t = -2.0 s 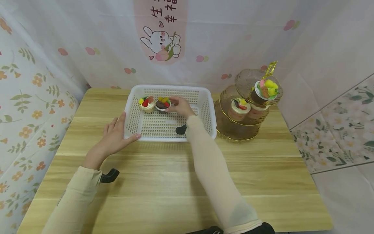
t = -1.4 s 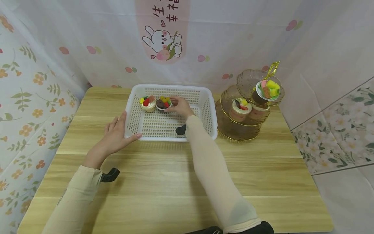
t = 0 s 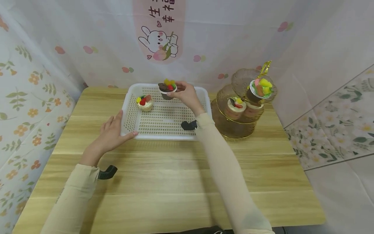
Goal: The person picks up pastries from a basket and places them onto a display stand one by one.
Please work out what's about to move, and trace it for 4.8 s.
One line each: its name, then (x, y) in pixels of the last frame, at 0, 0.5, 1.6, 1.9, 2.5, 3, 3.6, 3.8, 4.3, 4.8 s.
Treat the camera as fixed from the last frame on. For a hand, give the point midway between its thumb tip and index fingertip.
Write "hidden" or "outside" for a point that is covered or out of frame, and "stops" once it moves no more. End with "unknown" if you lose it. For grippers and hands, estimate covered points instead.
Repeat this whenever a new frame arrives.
chocolate cupcake with fruit topping: (168, 89) (174, 91) (219, 119) (227, 127) (234, 134) (234, 131) (234, 129) (235, 128) (234, 128) (221, 118)
right hand: (172, 87) (181, 90) (225, 123) (232, 131) (237, 137) (237, 134) stops

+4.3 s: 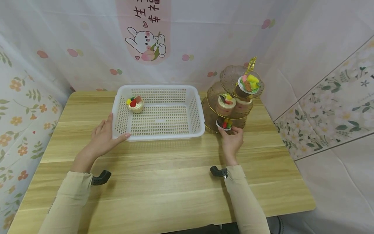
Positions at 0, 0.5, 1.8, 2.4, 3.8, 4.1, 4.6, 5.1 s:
chocolate cupcake with fruit topping: (224, 124) (211, 116) stops
white cream cupcake with strawberry: (136, 104) (136, 104) (136, 104) (136, 104) (135, 104) (136, 103) (136, 96) (149, 89)
right hand: (228, 128) (227, 129) (220, 122) (174, 93) (138, 104) (139, 104) (138, 95) (156, 91)

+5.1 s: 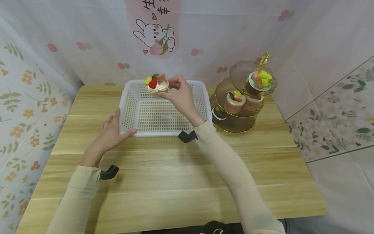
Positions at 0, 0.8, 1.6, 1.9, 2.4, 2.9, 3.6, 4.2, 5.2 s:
white cream cupcake with strawberry: (157, 85) (234, 117) (255, 128) (252, 126) (248, 122) (245, 121) (243, 121) stops
right hand: (164, 87) (241, 120) (261, 132) (258, 130) (254, 126) (251, 126) (248, 126) stops

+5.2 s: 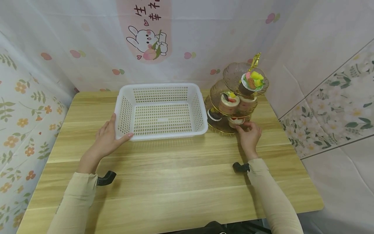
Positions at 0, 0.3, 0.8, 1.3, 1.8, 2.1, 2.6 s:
right hand: (242, 125) (242, 125) (242, 125) (244, 126) (239, 123) (212, 119) (212, 100)

